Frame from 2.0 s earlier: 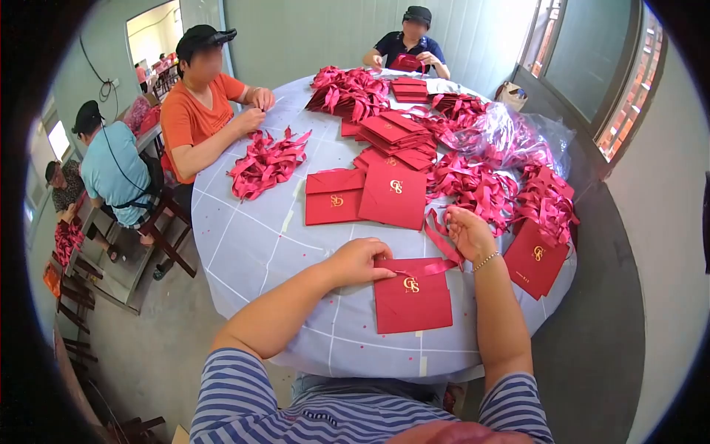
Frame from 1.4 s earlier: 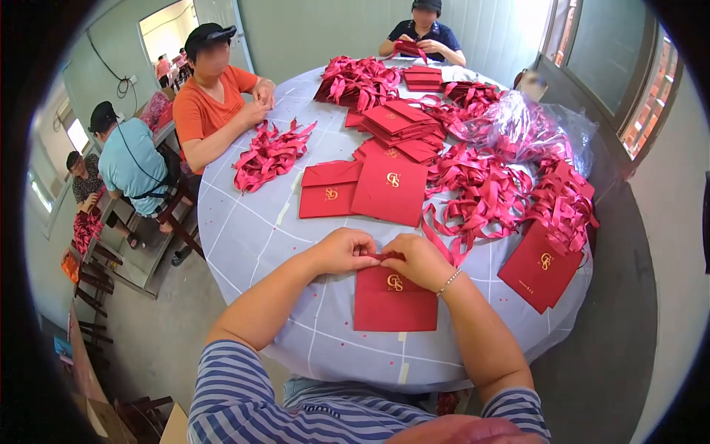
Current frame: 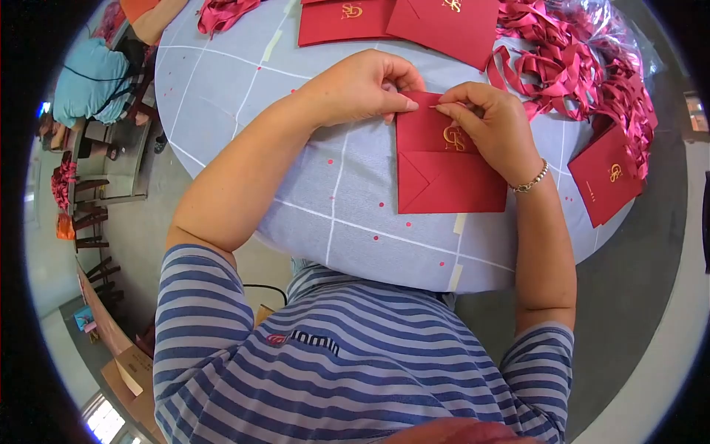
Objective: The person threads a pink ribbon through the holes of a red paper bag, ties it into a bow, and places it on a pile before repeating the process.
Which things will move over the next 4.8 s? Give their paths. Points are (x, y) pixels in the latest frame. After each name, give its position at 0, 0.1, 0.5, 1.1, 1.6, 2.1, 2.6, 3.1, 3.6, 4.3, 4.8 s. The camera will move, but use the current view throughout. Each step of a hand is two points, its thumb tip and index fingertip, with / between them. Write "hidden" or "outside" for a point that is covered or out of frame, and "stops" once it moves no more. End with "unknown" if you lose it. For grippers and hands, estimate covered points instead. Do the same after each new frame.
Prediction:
red paper bag with gold logo: (449, 155) (449, 155) (446, 161) (434, 161) (438, 164) (430, 167) (434, 166) (442, 164) (452, 167) (468, 176) (460, 220)
pink satin ribbon: (434, 107) (432, 104) (427, 103) (513, 120) (514, 121) (512, 117) (514, 116) (521, 121) (438, 101) (461, 116) (469, 162)
left hand: (412, 111)/(421, 101) (412, 111)/(421, 101) (416, 108)/(419, 101) (418, 104)/(416, 101) (420, 108)/(421, 103) (418, 108)/(418, 101) (419, 106)/(418, 100) (428, 101)/(426, 99) (429, 108)/(432, 102) (442, 128)/(446, 111) (450, 172)/(456, 149)
right hand: (445, 107)/(448, 103) (441, 105)/(445, 101) (437, 105)/(444, 108) (441, 113)/(447, 113) (437, 110)/(447, 110) (436, 112)/(440, 111) (436, 110)/(441, 112) (440, 110)/(448, 110) (448, 115)/(451, 113) (463, 123)/(475, 115) (465, 142)/(471, 158)

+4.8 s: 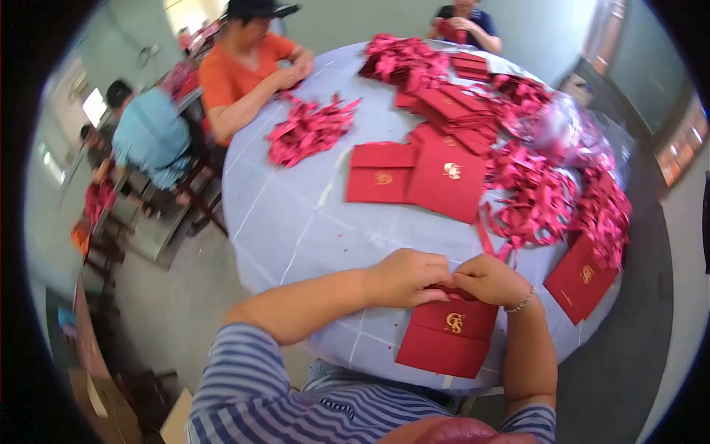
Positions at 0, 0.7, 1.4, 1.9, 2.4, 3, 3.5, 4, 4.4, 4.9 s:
red paper bag with gold logo: (449, 331) (441, 328) (445, 318) (446, 325) (450, 329) (451, 303) (451, 295) (439, 271) (457, 284) (483, 305)
pink satin ribbon: (457, 292) (461, 291) (465, 260) (456, 286) (453, 277) (448, 265) (441, 258) (447, 245) (452, 276) (463, 302)
left hand: (441, 299)/(445, 284) (439, 297)/(443, 280) (441, 297)/(450, 279) (445, 301)/(455, 287) (442, 303)/(453, 288) (439, 279)/(443, 261) (432, 275)/(436, 262) (424, 247)/(426, 233) (435, 277)/(447, 265) (440, 292)/(452, 287)
right hand: (453, 279)/(459, 289) (448, 275)/(444, 278) (469, 234)/(469, 245) (454, 239)/(463, 243) (451, 239)/(458, 240) (452, 274)/(453, 262) (456, 263)/(459, 257) (479, 255)/(480, 251) (485, 269)/(490, 264) (455, 268)/(455, 261)

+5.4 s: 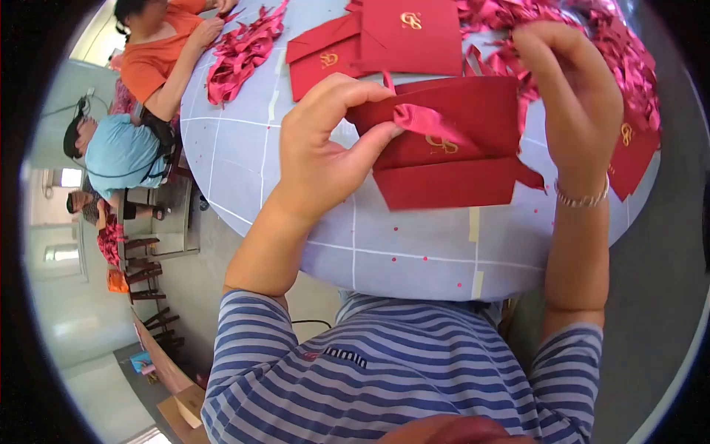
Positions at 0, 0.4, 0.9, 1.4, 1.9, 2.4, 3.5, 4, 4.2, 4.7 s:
red paper bag with gold logo: (444, 144) (402, 162) (420, 182) (447, 136) (406, 193) (395, 204) (463, 164) hidden hidden hidden
pink satin ribbon: (442, 131) (397, 108) (443, 134) (480, 159) (494, 164) (497, 167) (486, 174) hidden hidden hidden
left hand: (394, 129)/(391, 101) (373, 123)/(377, 101) (408, 108)/(397, 102) (406, 135)/(403, 109) (421, 143)/(412, 123) (410, 133)/(396, 123) (383, 136)/(373, 126) (498, 154)/(490, 141) (459, 148)/(451, 132) (394, 165)/(390, 141)
right hand: (504, 50)/(507, 45) (404, 129)/(390, 59) (91, 169)/(108, 146) (81, 258)/(90, 274) (66, 298)/(66, 282) (54, 268)/(58, 255) (116, 343)/(86, 335) (122, 372)/(94, 374) (111, 352)/(85, 348) (76, 313)/(58, 298)

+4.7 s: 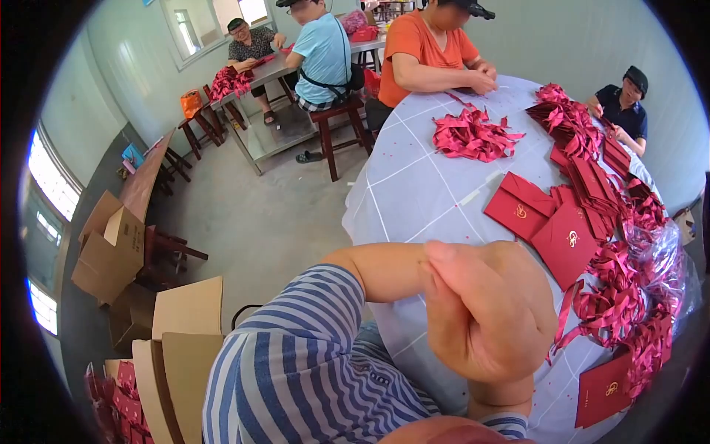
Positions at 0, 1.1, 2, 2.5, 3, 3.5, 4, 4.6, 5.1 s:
pink satin ribbon: hidden (539, 349) (523, 305) (526, 312) (543, 319) (551, 312) (551, 309) (529, 326) (524, 303)
left hand: (520, 308)/(527, 296) (506, 289)/(520, 275) (522, 292)/(523, 282) (523, 291)/(519, 284) (523, 289)/(521, 282) (523, 291)/(522, 283) (539, 283)/(537, 279) (544, 302)/(543, 300) (537, 301)/(535, 296)
right hand: (424, 172)/(429, 139) (411, 268)/(411, 208) (541, 206)/(544, 161) (524, 342)/(535, 327) (558, 337)/(566, 334) (582, 334)/(581, 334) (588, 300)/(591, 292) (525, 334)/(528, 324) (541, 308)/(542, 300)

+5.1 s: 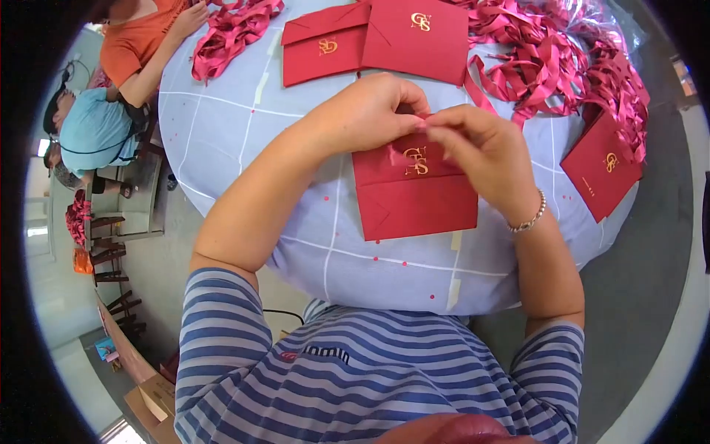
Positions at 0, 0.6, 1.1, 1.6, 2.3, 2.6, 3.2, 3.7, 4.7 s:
red paper bag with gold logo: (416, 186) (421, 174) (413, 180) (411, 182) (425, 184) (429, 187) (444, 223) (422, 221) (446, 229)
pink satin ribbon: (408, 144) (410, 150) (424, 138) (417, 145) (432, 147) (438, 149) (462, 224) (438, 235) (460, 200)
left hand: (425, 127)/(419, 123) (421, 123)/(415, 117) (417, 125)/(408, 119) (418, 125)/(413, 118) (426, 124)/(420, 119) (430, 136)/(428, 124) (451, 196)/(458, 183) (440, 197)/(442, 188) (434, 201)/(441, 196)
right hand: (435, 136)/(429, 124) (452, 125)/(457, 126) (441, 124)/(444, 122) (444, 123)/(448, 121) (452, 138)/(457, 139) (461, 122)/(467, 119) (480, 179)/(469, 171) (464, 183)/(463, 179) (428, 123)/(439, 160)

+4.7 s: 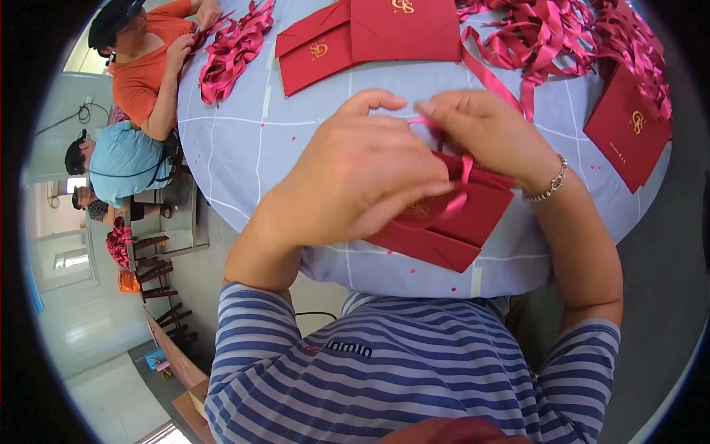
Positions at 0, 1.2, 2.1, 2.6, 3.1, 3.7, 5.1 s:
red paper bag with gold logo: (449, 216) (399, 153) (411, 154) (416, 153) (411, 159) (433, 148) (448, 143)
pink satin ribbon: (460, 183) (345, 101) (438, 76) (440, 74) hidden hidden (433, 64)
pink satin ribbon: (479, 69) (495, 66) (471, 53) (471, 62) (415, 91) (405, 87) (480, 63)
left hand: (428, 188)/(433, 182) (325, 53)/(328, 38) (397, 131)/(387, 93) (408, 127)/(396, 88) (405, 115)/(396, 69) (388, 124)/(384, 107) (388, 119)/(393, 106)
right hand: (416, 107)/(438, 143) (523, 41)/(521, 40) (499, 46)/(482, 22) (470, 104)/(461, 92) (427, 110)/(440, 111) (423, 87)/(415, 84) (408, 120)/(407, 107)

